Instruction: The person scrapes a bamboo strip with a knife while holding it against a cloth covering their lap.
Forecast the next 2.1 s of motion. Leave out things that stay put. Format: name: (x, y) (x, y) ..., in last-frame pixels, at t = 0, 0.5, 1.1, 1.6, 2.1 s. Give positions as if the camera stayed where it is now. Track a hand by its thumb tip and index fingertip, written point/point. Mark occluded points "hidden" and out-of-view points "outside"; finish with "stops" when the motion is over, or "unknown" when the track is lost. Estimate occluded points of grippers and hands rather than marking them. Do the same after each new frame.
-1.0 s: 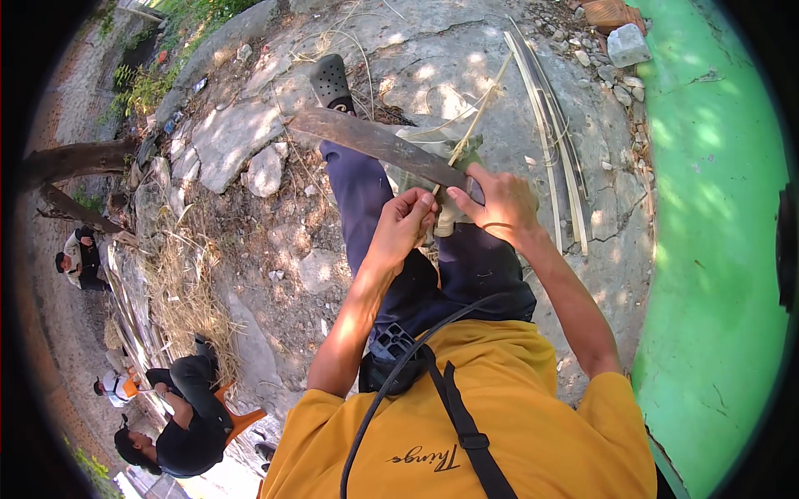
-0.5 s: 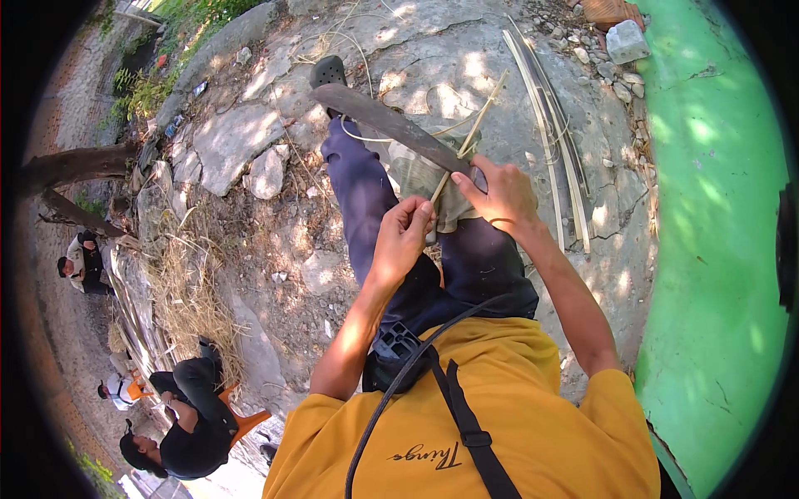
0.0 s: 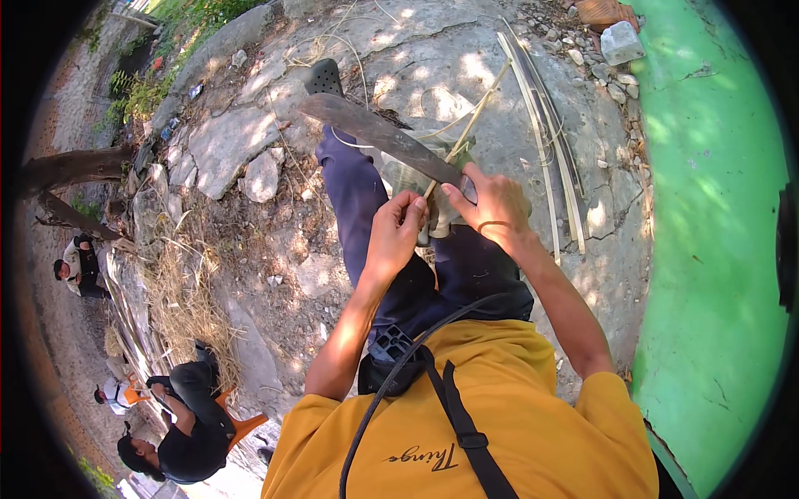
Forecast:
large knife: (390, 138) (393, 139) (391, 133) (376, 153) (398, 130)
thin bamboo strip: (466, 132) (464, 142) (463, 132) (461, 138) (456, 149)
left hand: (421, 198)/(424, 215) (419, 200)/(423, 214) (417, 201)/(419, 214) (421, 198)/(423, 210) (415, 215)/(421, 230)

